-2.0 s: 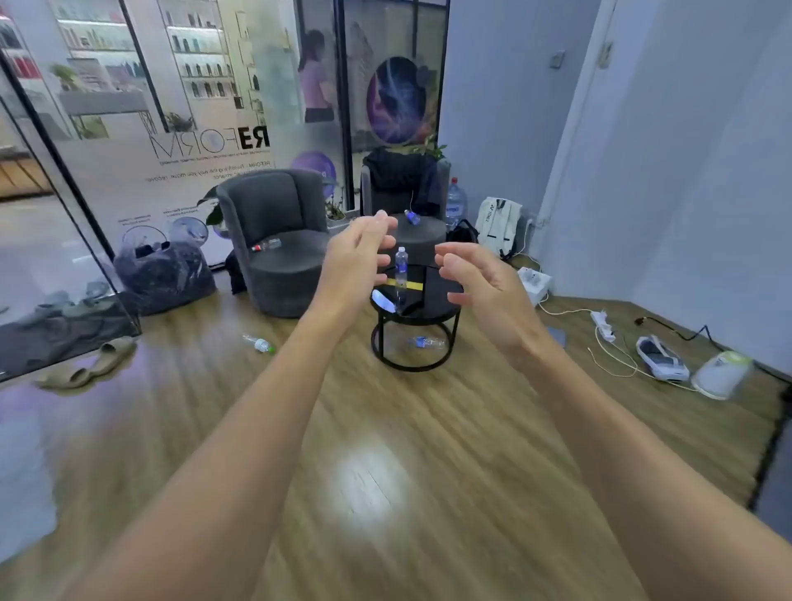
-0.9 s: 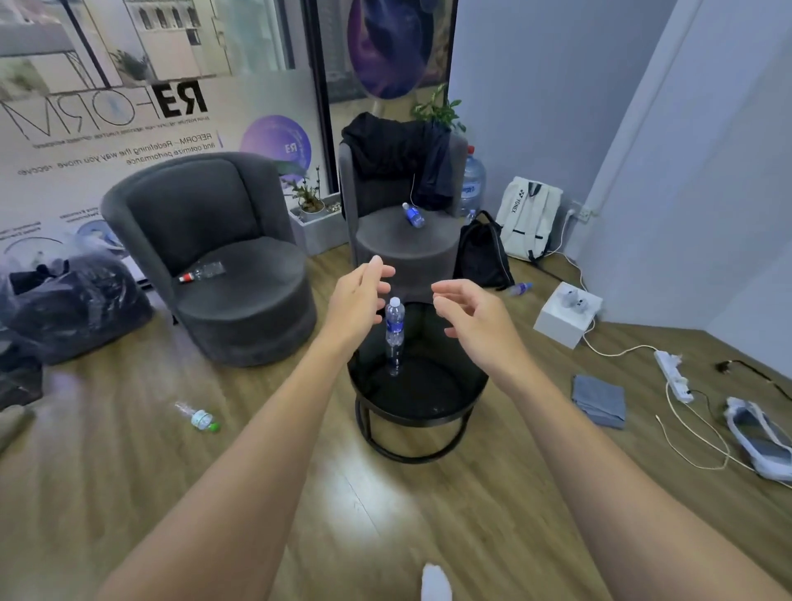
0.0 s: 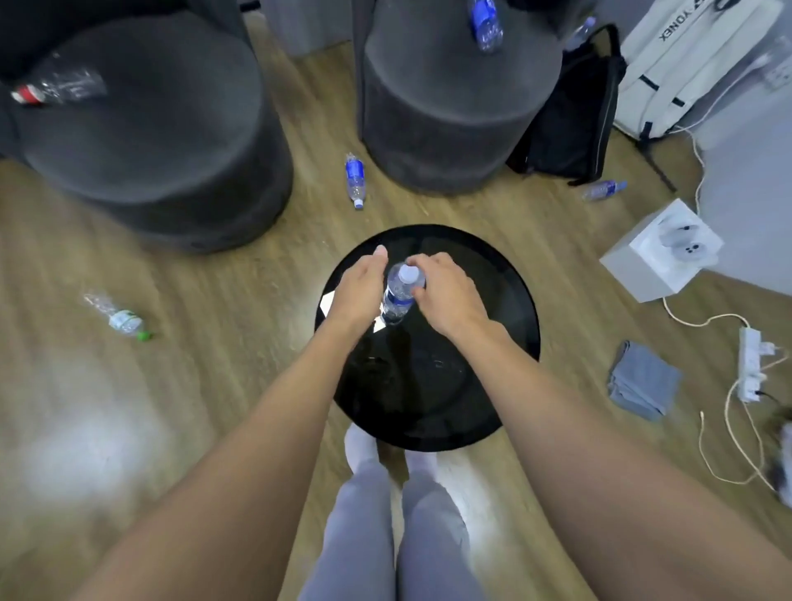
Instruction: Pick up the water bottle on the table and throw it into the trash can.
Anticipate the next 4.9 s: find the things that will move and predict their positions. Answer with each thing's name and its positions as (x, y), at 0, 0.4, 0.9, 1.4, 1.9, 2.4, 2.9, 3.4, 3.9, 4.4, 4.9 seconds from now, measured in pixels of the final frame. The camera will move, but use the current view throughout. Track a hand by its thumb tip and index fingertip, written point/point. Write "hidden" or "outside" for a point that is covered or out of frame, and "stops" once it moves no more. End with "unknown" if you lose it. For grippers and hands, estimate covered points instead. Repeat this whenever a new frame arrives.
clear water bottle with blue label: (400, 292) (389, 302) outside hidden hidden hidden hidden hidden hidden hidden hidden
left hand: (382, 250)/(396, 271) (346, 268)/(355, 279) outside unknown

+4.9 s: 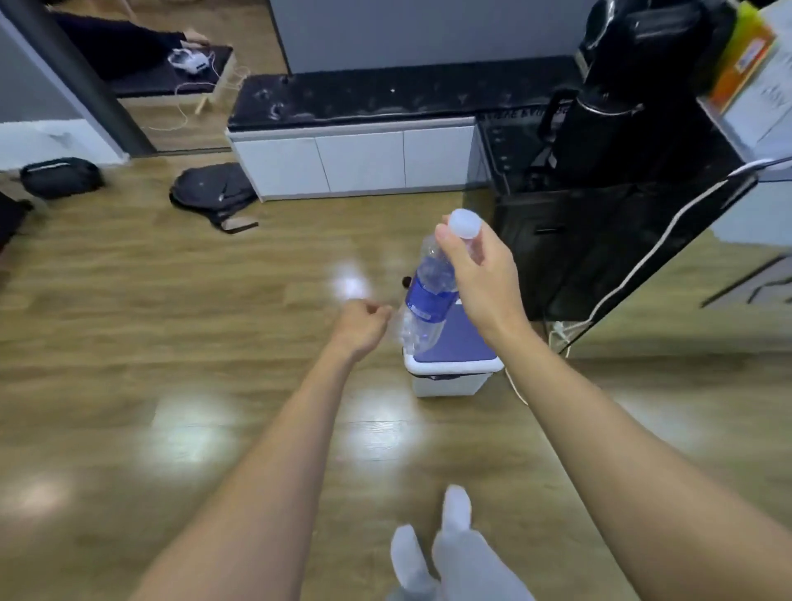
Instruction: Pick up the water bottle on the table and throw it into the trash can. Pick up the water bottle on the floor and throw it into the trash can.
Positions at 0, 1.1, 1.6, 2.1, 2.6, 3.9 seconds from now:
clear water bottle with blue label: (432, 291) (419, 338) (443, 343) (433, 330) (402, 286) hidden
purple lid of white trash can: (460, 340) (466, 318) (490, 316) (490, 316) (490, 316) hidden
left hand: (386, 311)/(384, 323) (399, 350)/(407, 335) (419, 336)/(425, 331) (455, 287)/(459, 286) (707, 166)/(742, 161) unknown
right hand: (441, 229)/(438, 232) (413, 305)/(428, 305) (448, 327)/(456, 335) (475, 284)/(468, 291) (719, 194)/(764, 173) unknown

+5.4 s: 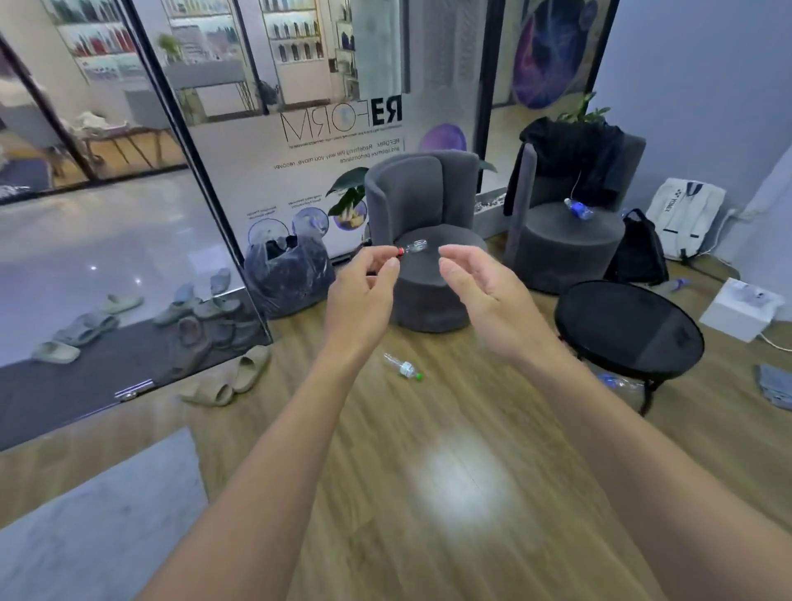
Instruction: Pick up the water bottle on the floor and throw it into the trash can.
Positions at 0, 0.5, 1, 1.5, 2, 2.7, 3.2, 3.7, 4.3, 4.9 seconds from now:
clear water bottle with green cap: (402, 367) (402, 367) (402, 367) (402, 367) (404, 368) (371, 208) (289, 98) outside hidden hidden
left hand: (393, 259)/(401, 248) (379, 232)/(386, 231) (388, 280)/(392, 281) (395, 350)/(395, 351) (391, 350)/(387, 354) (344, 190)/(343, 205) (231, 71)/(240, 104) outside unknown
right hand: (443, 260)/(434, 246) (402, 232)/(401, 232) (417, 287)/(414, 290) (417, 354)/(413, 357) (425, 369)/(423, 375) (398, 199)/(396, 209) (318, 76)/(321, 89) outside/(4, 59) unknown

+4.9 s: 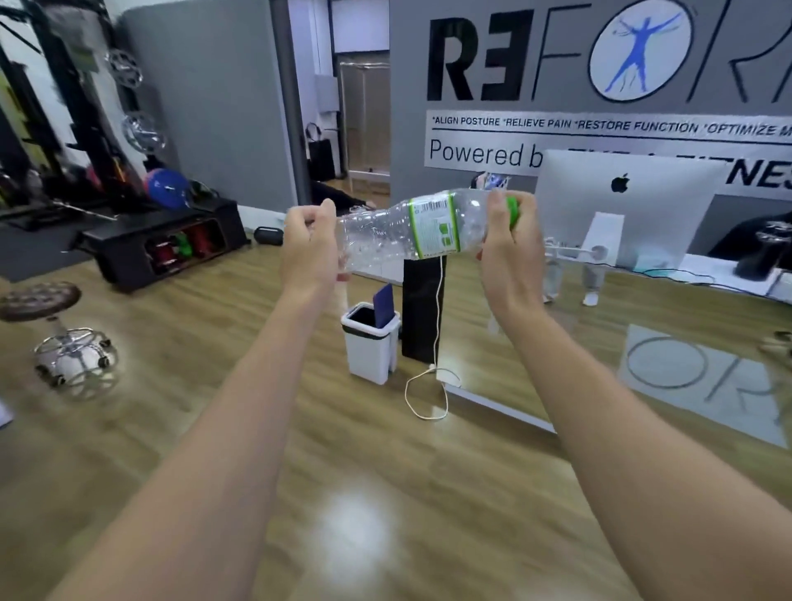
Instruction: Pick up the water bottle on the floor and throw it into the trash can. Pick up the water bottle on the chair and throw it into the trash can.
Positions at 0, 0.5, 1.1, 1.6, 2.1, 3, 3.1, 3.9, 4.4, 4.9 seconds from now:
clear water bottle with green cap: (417, 229) (363, 195) (339, 200) (351, 222) (366, 271) (363, 272) (363, 272) hidden hidden hidden
left hand: (326, 202)/(331, 218) (315, 185)/(320, 195) (316, 204)/(316, 208) (338, 233)/(339, 236) (360, 272)/(366, 273) (375, 266)/(377, 272) (379, 249)/(379, 253) (344, 145)/(352, 152) (256, 161)/(248, 167) (188, 212)/(172, 223)
right hand: (500, 192)/(487, 208) (395, 169)/(396, 175) (352, 175)/(356, 183) (357, 208)/(362, 214) (364, 263)/(368, 264) (377, 273)/(379, 277) (380, 255)/(382, 259) (327, 149)/(345, 154) (209, 168)/(228, 179) (122, 227)/(144, 246)

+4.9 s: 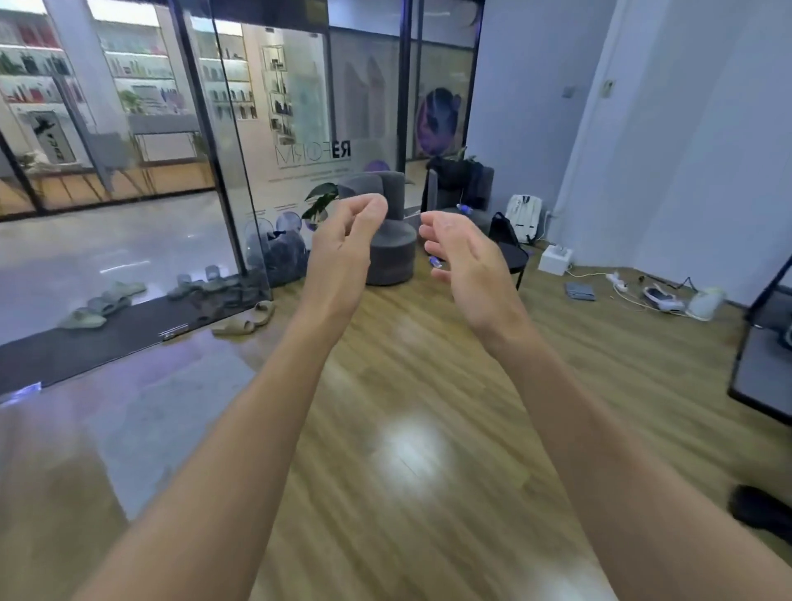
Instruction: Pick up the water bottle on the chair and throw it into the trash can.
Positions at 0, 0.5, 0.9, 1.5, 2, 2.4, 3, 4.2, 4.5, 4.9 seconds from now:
clear bottle with red neck band: hidden hidden hidden hidden (370, 226) (370, 226) (370, 226) (369, 217) (367, 186) (355, 139)
left hand: (377, 198)/(392, 202) (413, 162)/(419, 163) (401, 147)/(404, 147) (408, 129)/(411, 130) (394, 129)/(397, 132) (384, 134)/(387, 136) (374, 160)/(375, 160) (361, 216)/(362, 220) (361, 180)/(359, 182) (350, 131)/(346, 131)
right hand: (441, 215)/(415, 215) (455, 168)/(444, 168) (430, 150)/(425, 151) (427, 135)/(424, 136) (413, 133)/(410, 134) (400, 134)/(398, 137) (386, 157)/(384, 159) (375, 218)/(376, 222) (370, 190)/(370, 195) (353, 139)/(347, 139)

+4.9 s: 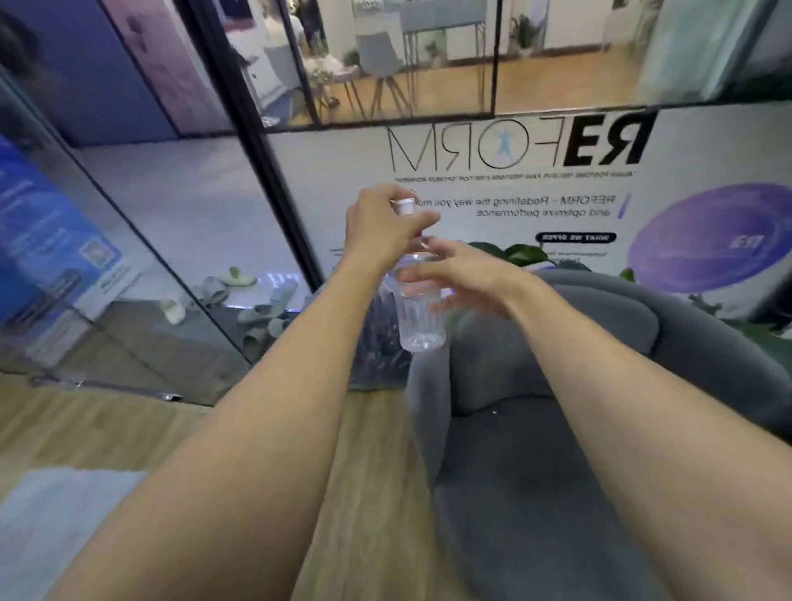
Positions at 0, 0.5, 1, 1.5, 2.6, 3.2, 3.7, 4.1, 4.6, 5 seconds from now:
clear bottle with red neck band: (417, 285) outside hidden hidden hidden hidden hidden hidden hidden hidden
left hand: (437, 215)/(421, 206) outside unknown
right hand: (401, 279)/(396, 258) outside unknown

